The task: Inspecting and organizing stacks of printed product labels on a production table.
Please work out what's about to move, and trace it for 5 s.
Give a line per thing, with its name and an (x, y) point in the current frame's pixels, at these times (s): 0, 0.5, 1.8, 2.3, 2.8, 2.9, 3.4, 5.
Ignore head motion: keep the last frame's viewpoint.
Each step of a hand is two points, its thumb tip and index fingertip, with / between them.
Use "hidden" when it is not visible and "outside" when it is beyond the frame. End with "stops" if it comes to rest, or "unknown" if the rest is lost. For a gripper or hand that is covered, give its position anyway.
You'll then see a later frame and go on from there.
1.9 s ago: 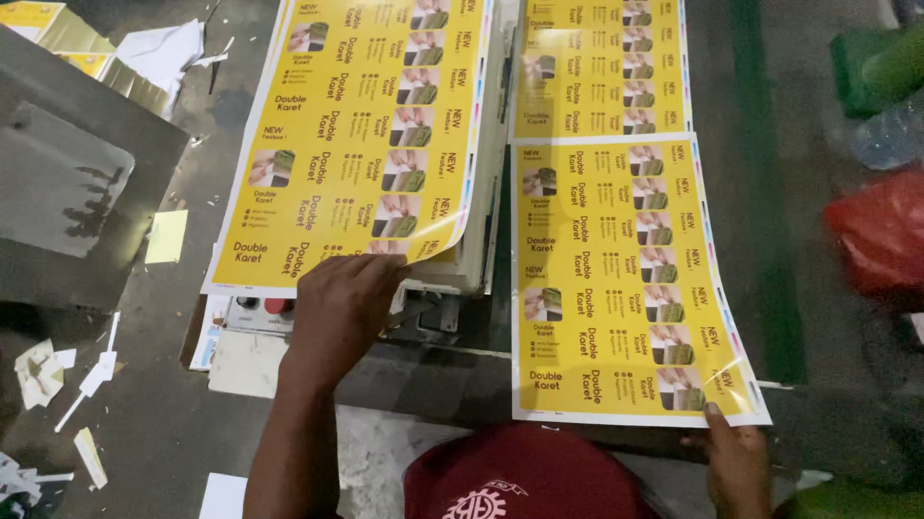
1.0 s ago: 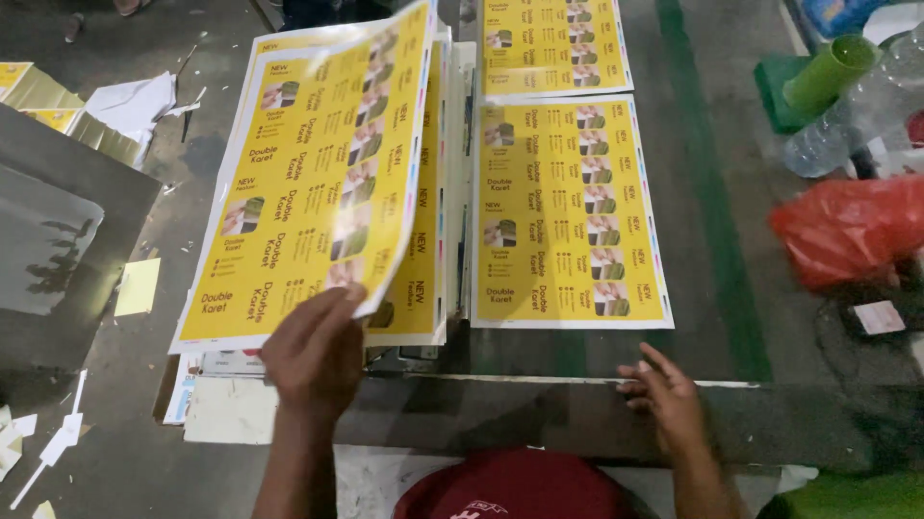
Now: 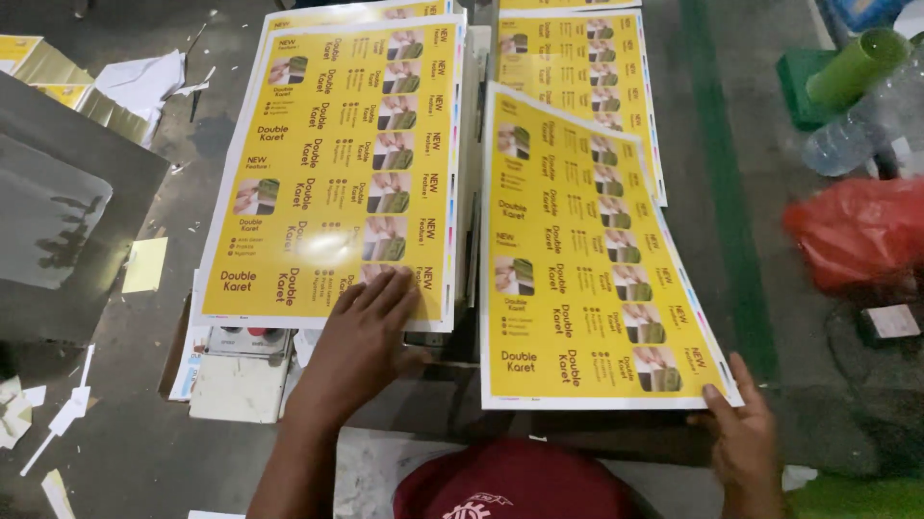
yellow printed label sheet: (589, 259) (590, 281) (541, 61) stops
yellow printed label sheet: (346, 166) (346, 164) (469, 222) (544, 262) (603, 294) (601, 295) (576, 242) (550, 50)
yellow printed label sheet: hidden hidden (271, 216) (271, 216) (347, 151) (349, 153) (337, 169) hidden
left hand: (423, 360)/(412, 289) (386, 302)/(383, 288) (568, 374)/(568, 337) (427, 338)/(415, 283) (397, 288)/(398, 279) (396, 290)/(392, 278) (395, 317)/(397, 297) (384, 303)/(386, 287)
right hand: (710, 394)/(734, 361) (694, 421)/(714, 387) (631, 334)/(628, 311) unknown

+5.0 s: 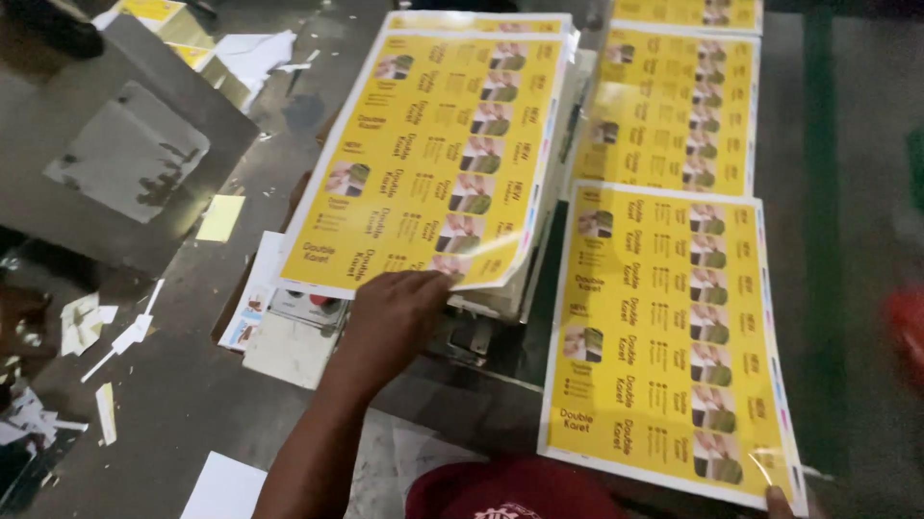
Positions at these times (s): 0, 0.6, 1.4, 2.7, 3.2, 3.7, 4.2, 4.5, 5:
yellow printed label sheet: hidden (640, 285) (691, 53) (691, 53) (691, 53) (691, 53) (691, 53) (691, 53) hidden
yellow printed label sheet: (433, 156) (441, 159) (518, 273) (654, 332) (641, 275) (693, 118) stops
yellow printed label sheet: hidden hidden (364, 156) (434, 148) (427, 146) (528, 246) (594, 283) (653, 319) (663, 335)
left hand: (444, 303)/(449, 289) (445, 283)/(446, 267) (610, 429)/(617, 392) (436, 271)/(441, 262) (418, 248)/(417, 242) (578, 394)/(586, 366) (504, 317)/(504, 289) (458, 315)/(457, 263) (436, 252)/(440, 251)

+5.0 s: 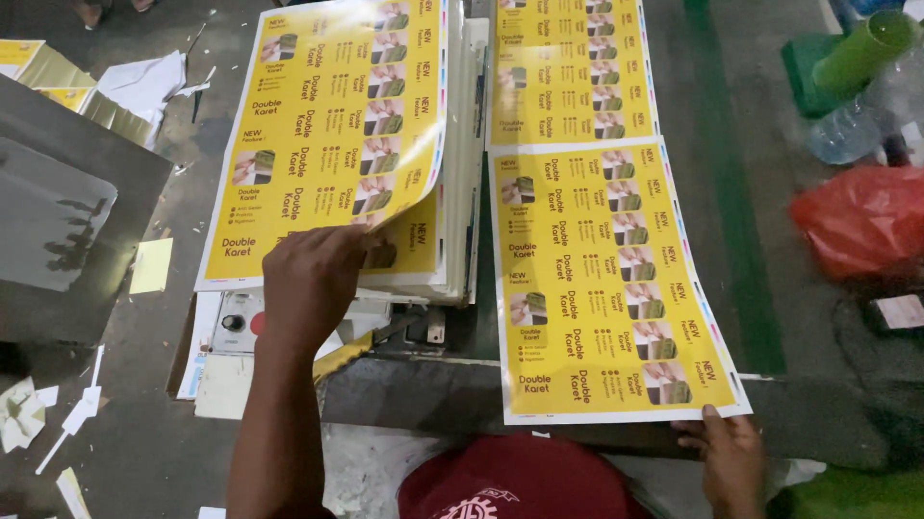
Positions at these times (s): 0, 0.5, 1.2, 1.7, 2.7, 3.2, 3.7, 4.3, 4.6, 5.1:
yellow printed label sheet: (603, 277) (577, 231) (579, 61) (579, 61) (579, 61) (579, 61) (579, 61) hidden hidden hidden
yellow printed label sheet: (332, 137) (329, 138) (424, 228) (532, 257) (578, 244) (582, 64) stops
yellow printed label sheet: hidden hidden (251, 159) (251, 159) (336, 142) (329, 140) (424, 230) (586, 256) (628, 276) (594, 256)
yellow printed label sheet: hidden hidden hidden hidden hidden hidden (260, 174) (260, 174) (353, 148) (366, 150)
left hand: (366, 245)/(370, 243) (383, 282)/(386, 270) (557, 369)/(554, 336) (432, 298)/(425, 261) (389, 287)/(387, 274) (328, 249)/(325, 241) (566, 376)/(566, 335) (420, 317)/(407, 259) (394, 280)/(398, 258) (395, 274)/(393, 262)
right hand: (710, 412)/(708, 399) (663, 351)/(659, 343) (581, 360)/(570, 350) (688, 375)/(679, 364) (681, 381)/(678, 378) (666, 363)/(680, 343) (585, 357)/(568, 338) (723, 393)/(719, 379) (728, 426)/(723, 414) (674, 404)/(673, 390)

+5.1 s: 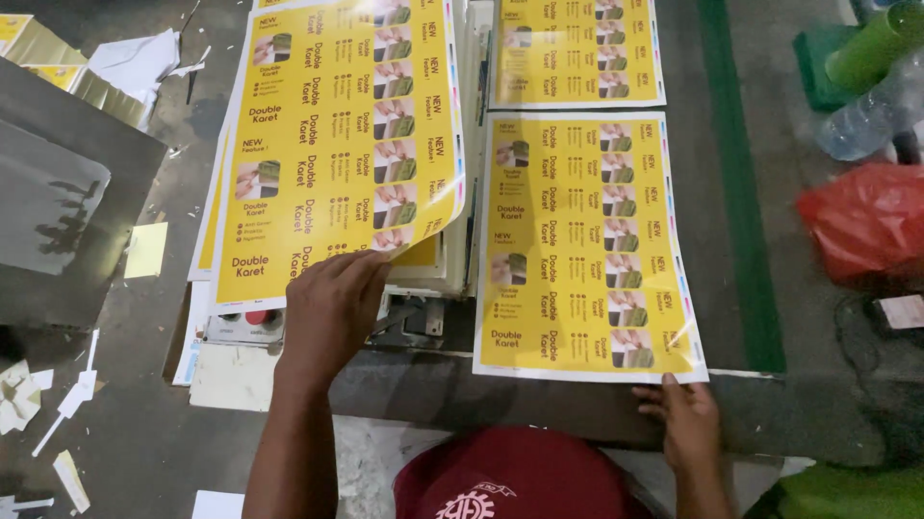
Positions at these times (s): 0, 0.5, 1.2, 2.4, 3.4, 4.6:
yellow printed label sheet: (583, 242) (542, 15) (542, 15) (542, 15) (542, 15) hidden
yellow printed label sheet: (344, 144) (356, 184) (511, 239) (570, 228) (590, 120) (590, 120)
yellow printed label sheet: hidden (211, 189) (211, 189) (310, 134) (463, 211) (571, 251)
yellow printed label sheet: hidden hidden hidden hidden (254, 154) (309, 138)
left hand: (382, 271)/(379, 258) (430, 308)/(432, 295) (449, 301)/(444, 272) (358, 255)/(354, 247) (519, 340)/(520, 322) (360, 240)/(348, 238)
right hand: (668, 381)/(666, 368) (637, 357)/(643, 334) (665, 352)/(660, 334) (654, 353)/(652, 343) (620, 338)/(610, 326) (671, 382)/(669, 373)

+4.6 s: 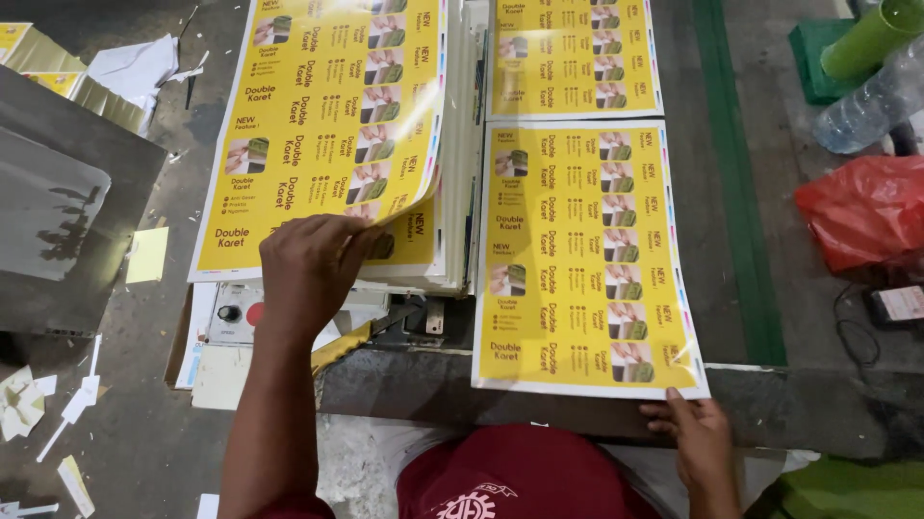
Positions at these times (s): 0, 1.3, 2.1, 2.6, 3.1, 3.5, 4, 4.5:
yellow printed label sheet: (582, 255) (573, 55) (573, 55) (573, 55) (573, 55) (573, 55) hidden hidden
yellow printed label sheet: (329, 127) (494, 229) (603, 272) (581, 228) (568, 38) stops
yellow printed label sheet: hidden (284, 140) (328, 126) (327, 128) (346, 151) (442, 205) (581, 239) (594, 266)
yellow printed label sheet: hidden hidden hidden hidden (218, 197) (218, 197) (218, 197) (325, 126)
left hand: (373, 231)/(361, 229) (446, 279)/(452, 259) (358, 229)/(356, 221) (370, 245)/(365, 236) (420, 268)/(422, 273) (568, 363)/(559, 340) (403, 306)/(382, 242) (362, 243)/(362, 234)
right hand: (674, 394)/(672, 385) (657, 357)/(649, 340) (719, 407)/(719, 390) (675, 353)/(675, 344) (627, 352)/(635, 323) (592, 338)/(581, 319) (717, 379)/(711, 364) (700, 402)/(696, 390)

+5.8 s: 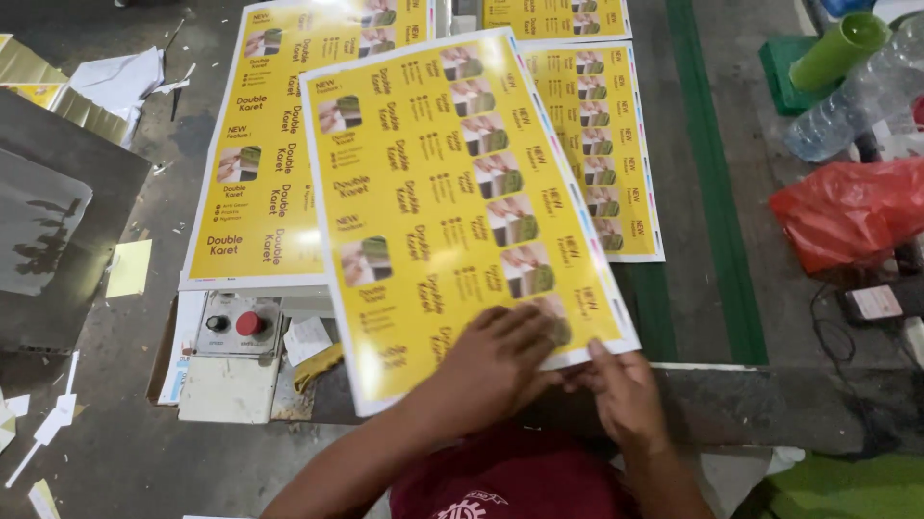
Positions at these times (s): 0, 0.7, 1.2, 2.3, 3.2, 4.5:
yellow printed label sheet: (465, 219) (598, 269) (583, 274) (571, 59) stops
yellow printed label sheet: (263, 151) (263, 151) (321, 138) (438, 219) (593, 280) (586, 179)
yellow printed label sheet: hidden hidden hidden (252, 153) (327, 143) (408, 205)
left hand: (550, 371)/(543, 332) (392, 291)/(382, 252) (343, 237)/(342, 232) (567, 386)/(561, 358) (395, 287)/(394, 250) (528, 345)/(521, 336)
right hand: (599, 349)/(587, 337) (712, 400)/(704, 392) (682, 405)/(676, 402) (592, 361)/(578, 340) (709, 412)/(701, 403) (588, 369)/(580, 341)

